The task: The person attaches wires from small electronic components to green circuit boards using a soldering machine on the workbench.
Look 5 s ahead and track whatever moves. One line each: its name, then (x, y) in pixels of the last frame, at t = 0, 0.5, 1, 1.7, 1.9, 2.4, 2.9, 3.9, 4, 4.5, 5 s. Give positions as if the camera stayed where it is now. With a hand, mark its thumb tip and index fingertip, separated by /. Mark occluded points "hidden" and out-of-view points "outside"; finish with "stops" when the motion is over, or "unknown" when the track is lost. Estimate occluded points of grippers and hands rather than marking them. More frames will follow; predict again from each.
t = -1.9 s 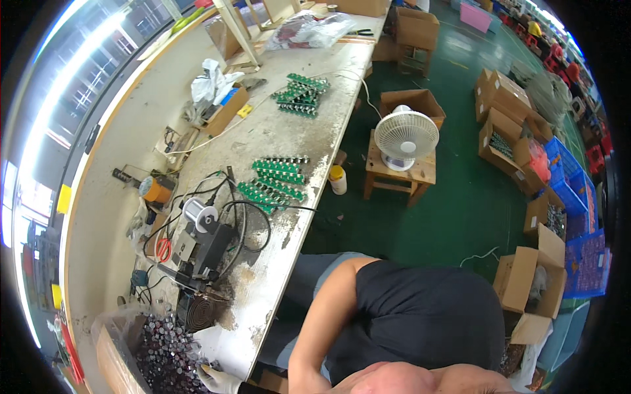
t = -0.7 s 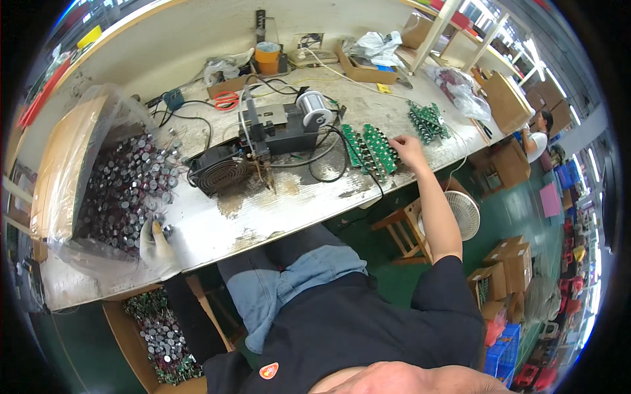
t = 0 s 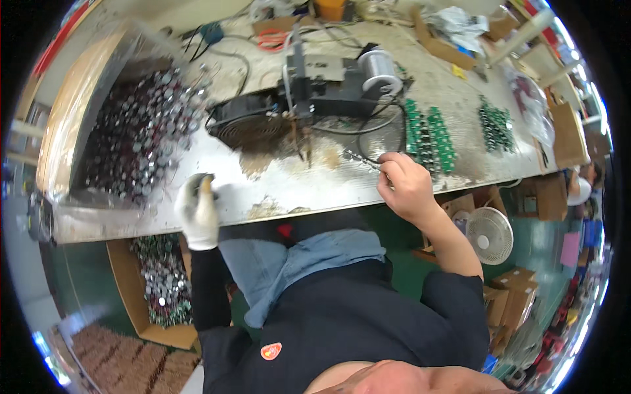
green circuit board strip: (369, 163) (344, 170) (329, 199) (325, 200) (324, 200) (322, 202) (321, 201) (319, 205) (319, 205) (320, 205) (337, 189)
left hand: (206, 182)/(206, 175) (276, 191)/(277, 189) (301, 187)/(302, 186) (304, 182)/(304, 185) (303, 180)/(304, 183) (304, 182)/(304, 185) (302, 182)/(302, 184) (299, 180)/(298, 183) (300, 179)/(299, 184) (301, 180)/(300, 185) (252, 179)/(238, 167)
right hand: (388, 172)/(391, 169) (351, 181)/(349, 161) (329, 196)/(330, 181) (325, 197)/(326, 182) unknown

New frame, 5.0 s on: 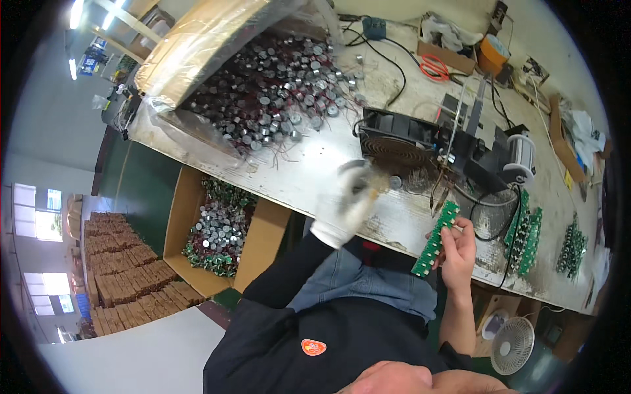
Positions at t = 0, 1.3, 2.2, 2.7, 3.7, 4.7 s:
green circuit board strip: (436, 239) (432, 230) (428, 237) (426, 239) stops
left hand: (372, 189)/(366, 172) (373, 213)/(371, 200) (410, 219)/(408, 221) stops
right hand: (444, 231)/(450, 221) (432, 230)/(445, 211) (427, 244)/(437, 218) (425, 246)/(435, 220) stops

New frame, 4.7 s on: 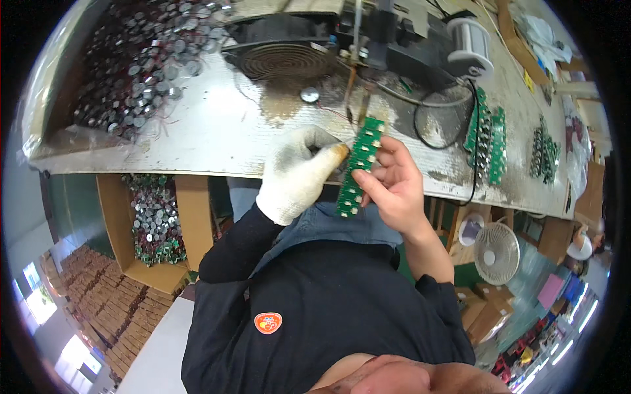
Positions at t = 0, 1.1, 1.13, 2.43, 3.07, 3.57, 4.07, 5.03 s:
green circuit board strip: (360, 166) (376, 153) (376, 153) (367, 150) (367, 149) (364, 153) stops
left hand: (341, 149)/(339, 152) (245, 99)/(253, 89) (245, 99)/(252, 89) (336, 141)/(336, 141) (333, 135)/(333, 138) (331, 142)/(328, 142) (332, 141)/(329, 141) (339, 141)/(336, 144)
right hand: (360, 175)/(371, 141) (377, 157)/(389, 128) (377, 157)/(389, 127) (363, 174)/(381, 126) (362, 172)/(381, 122) (360, 175)/(379, 127) stops

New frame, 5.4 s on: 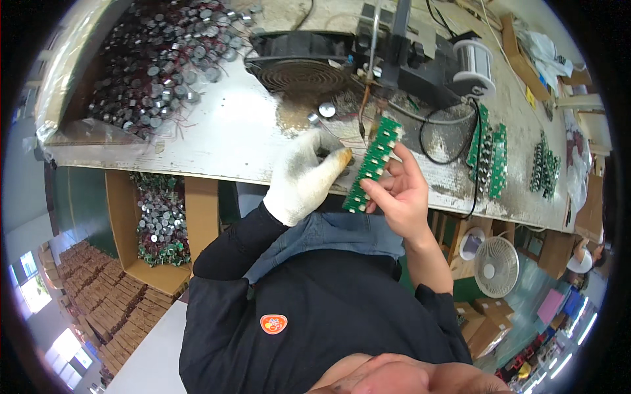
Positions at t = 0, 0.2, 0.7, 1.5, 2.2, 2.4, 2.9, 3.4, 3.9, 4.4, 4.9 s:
green circuit board strip: (374, 164) (380, 158) (384, 154) (383, 153) (379, 154) (379, 152) (380, 152) (378, 155) (380, 154) (375, 155) (380, 154)
small round silver component with wires: hidden hidden hidden (282, 158) hidden hidden hidden hidden hidden hidden (312, 149)
left hand: (345, 156)/(340, 153) (321, 150)/(312, 131) (228, 74)/(217, 72) (278, 139)/(280, 128) (351, 158)/(352, 156) (349, 153)/(349, 155) (352, 153)/(352, 155) (353, 161)/(351, 160) (353, 156)/(350, 155) (350, 156)/(348, 158) (222, 102)/(203, 98)
right hand: (366, 184)/(385, 142) (375, 176)/(396, 136) (380, 168)/(398, 133) (374, 175)/(399, 133) (371, 180)/(395, 132) (371, 179)/(396, 130) (371, 179)/(396, 130) (370, 182)/(394, 134) (371, 181)/(396, 131) (365, 181)/(392, 134) (374, 176)/(397, 133)

